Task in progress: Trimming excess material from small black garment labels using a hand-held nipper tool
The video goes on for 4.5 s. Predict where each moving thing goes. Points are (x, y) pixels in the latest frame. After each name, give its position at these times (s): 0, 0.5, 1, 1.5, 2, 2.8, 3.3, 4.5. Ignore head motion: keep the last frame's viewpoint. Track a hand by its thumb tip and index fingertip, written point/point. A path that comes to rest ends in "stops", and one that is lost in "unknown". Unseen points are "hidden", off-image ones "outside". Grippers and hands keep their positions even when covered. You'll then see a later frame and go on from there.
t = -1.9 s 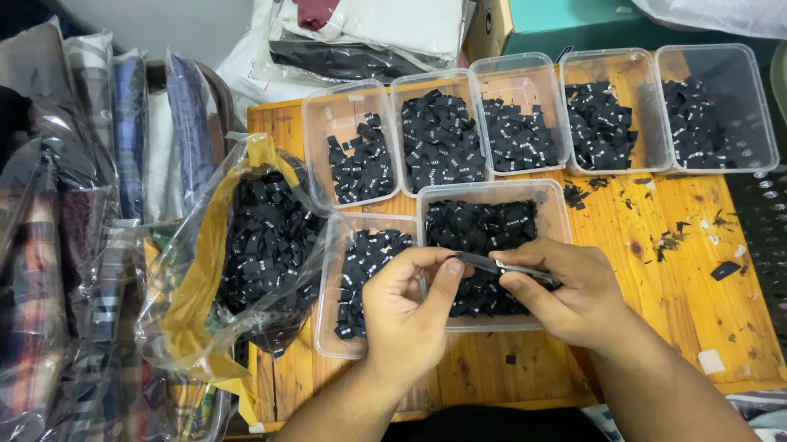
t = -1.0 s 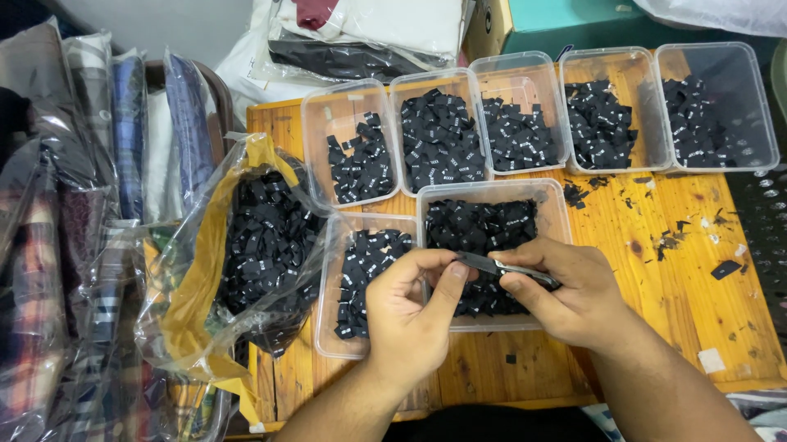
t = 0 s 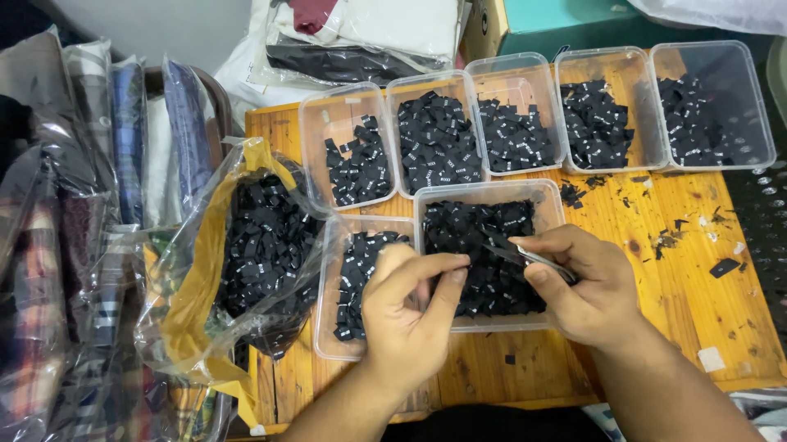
black and silver thread nippers: (529, 257) (532, 255) (525, 255) (540, 230) (560, 231) (571, 227) (580, 223) (570, 229)
small black garment label: (466, 265) (472, 280) (460, 258) (391, 271) hidden hidden hidden hidden
left hand: (458, 268)/(462, 258) (466, 279)/(478, 276) (458, 270)/(451, 244) (387, 287)/(396, 262) (386, 290)/(386, 256) (494, 244)/(499, 248) (503, 240)/(503, 241) (500, 244)/(514, 234)
right hand: (530, 268)/(522, 245) (533, 264)/(524, 243) (528, 265)/(516, 248) (535, 243)/(537, 215) (560, 248)/(562, 218) (575, 241)/(565, 213) (587, 235)/(579, 207) (576, 243)/(565, 213)

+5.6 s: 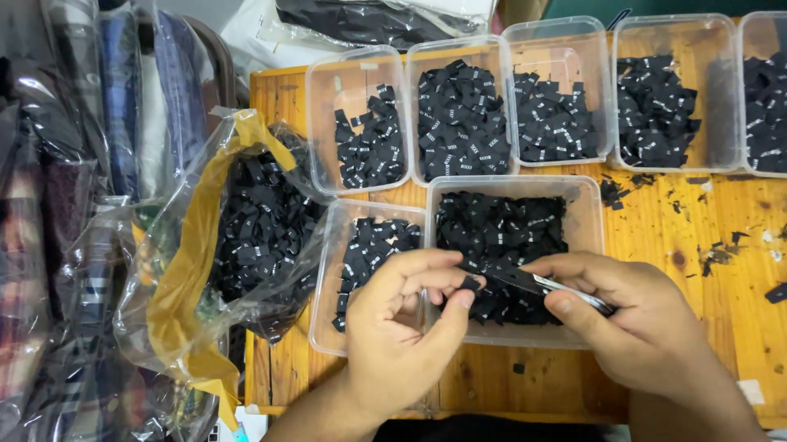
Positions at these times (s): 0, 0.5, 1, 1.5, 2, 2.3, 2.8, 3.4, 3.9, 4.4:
black and silver thread nippers: (550, 286) (536, 287) (511, 297) (509, 304) stops
small black garment label: (471, 284) (468, 277) (463, 286) (463, 301) stops
left hand: (467, 292)/(455, 257) (466, 289)/(462, 262) (456, 290)/(442, 261) (459, 296)/(441, 269) (462, 301)/(442, 266) (464, 304)/(445, 268) (461, 302)/(445, 268) (462, 304)/(442, 267) (452, 302)/(432, 266) (452, 300)/(433, 264)
right hand: (553, 300)/(531, 279) (541, 297)/(514, 274) (519, 311)/(499, 297) (513, 329)/(500, 301) stops

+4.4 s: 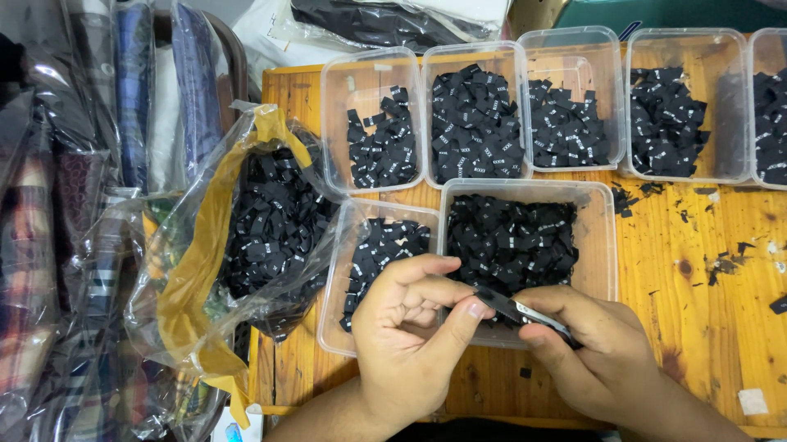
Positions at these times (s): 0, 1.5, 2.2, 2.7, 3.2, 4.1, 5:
black and silver thread nippers: (525, 312) (529, 315) (548, 295) (564, 288) (559, 290) (553, 301) (531, 297)
small black garment label: (486, 300) (487, 305) (483, 293) (491, 292) (487, 297) (478, 326) (477, 291)
left hand: (476, 300)/(456, 264) (478, 308)/(449, 278) (469, 300)/(472, 295) (474, 305)/(491, 286) (480, 304)/(492, 287) (489, 317)/(470, 335) (478, 303)/(466, 285)
right hand: (526, 334)/(516, 308) (529, 331)/(515, 311) (559, 312)/(531, 290) (582, 306)/(539, 282) (577, 310)/(537, 284) (567, 320)/(527, 295) (547, 309)/(514, 301)

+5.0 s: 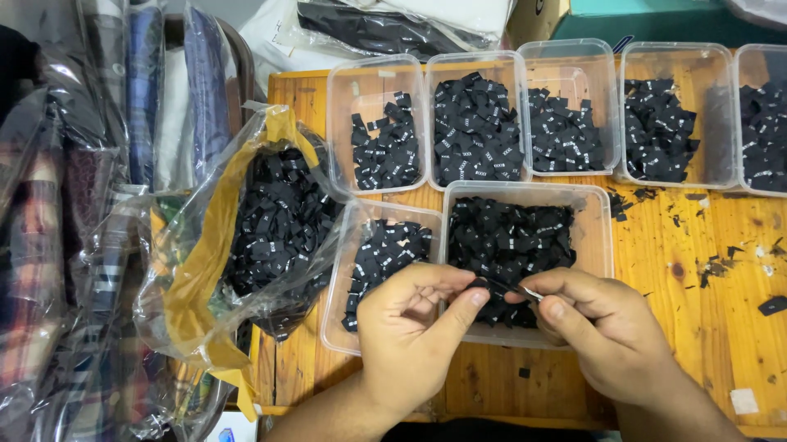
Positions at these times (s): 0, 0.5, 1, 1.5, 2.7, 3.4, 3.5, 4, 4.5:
black and silver thread nippers: (531, 293) (528, 291) (527, 303) (523, 306) (527, 309) (539, 304) (540, 298) (556, 288) (564, 282)
small black garment label: (481, 285) (478, 281) (478, 289) (479, 293) (481, 295) (484, 288) (484, 285) (490, 289) (462, 269)
left hand: (482, 297)/(470, 279) (473, 287)/(469, 276) (474, 293)/(471, 289) (478, 297)/(473, 291) (478, 300)/(472, 294) (479, 296)/(477, 288) (478, 293)/(478, 279) (471, 289)/(486, 289) (447, 281)/(463, 258)
right hand: (546, 304)/(515, 298) (536, 303)/(512, 290) (527, 321)/(515, 297) (525, 325)/(506, 299) (522, 328)/(493, 304) (540, 313)/(523, 295) (546, 307)/(526, 293) (560, 298)/(537, 278) (570, 292)/(544, 269)

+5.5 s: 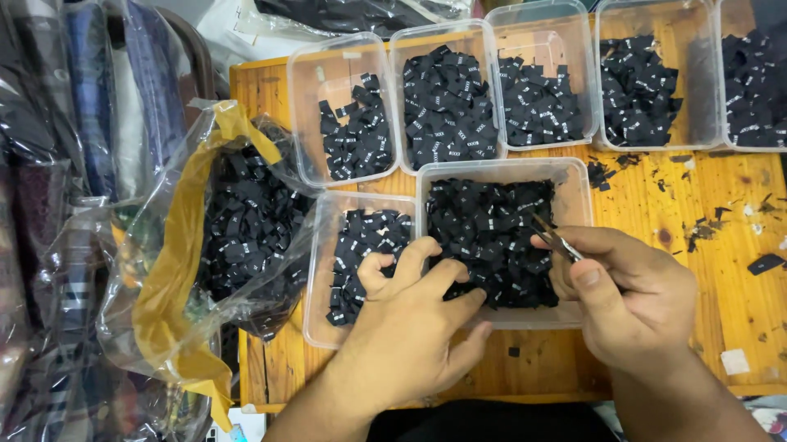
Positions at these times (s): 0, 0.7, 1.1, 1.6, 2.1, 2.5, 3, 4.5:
black and silver thread nippers: (569, 250) (568, 267) (571, 273) (573, 270) (557, 270) (538, 273) (532, 268) (563, 258)
left hand: (488, 329)/(476, 301) (451, 303)/(449, 314) (458, 311)/(451, 306) (479, 280)/(471, 275) (461, 273)/(458, 266) (457, 272)/(468, 259) (472, 289)/(468, 276) (461, 283)/(475, 272)
right hand: (578, 263)/(549, 236) (570, 274)/(544, 251) (572, 281)/(544, 259) (581, 282)/(549, 256) (559, 281)/(534, 257) (510, 289)/(510, 262) (512, 280)/(512, 277) (535, 261)/(535, 267)

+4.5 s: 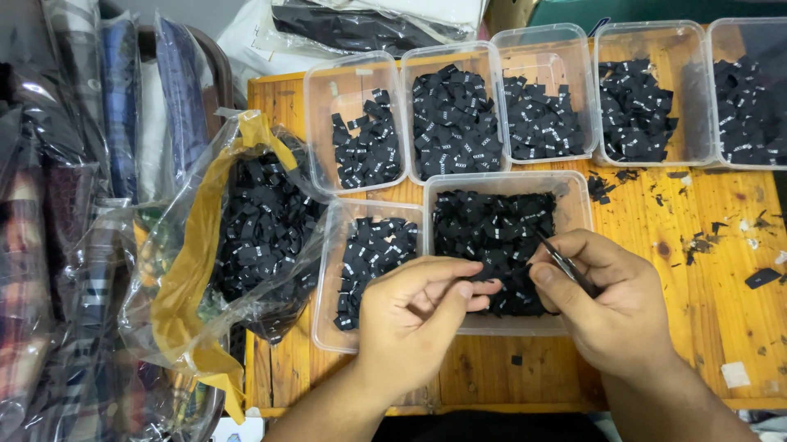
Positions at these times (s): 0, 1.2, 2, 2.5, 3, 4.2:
black and silver thread nippers: (564, 263) (551, 271) (538, 272) (536, 287) (535, 288) (490, 293)
small black garment label: (483, 276) (480, 310) (480, 275) (484, 292) (491, 294) (448, 282)
left hand: (469, 283)/(482, 272) (462, 305)/(487, 311) (463, 280)/(466, 275) (487, 303)/(486, 288) (481, 297)/(480, 290) (437, 285)/(441, 274)
right hand: (538, 265)/(538, 271) (529, 278)/(526, 283) (520, 280)/(509, 279) (504, 295)/(506, 288) (507, 292)/(510, 285) (488, 316)/(479, 286)

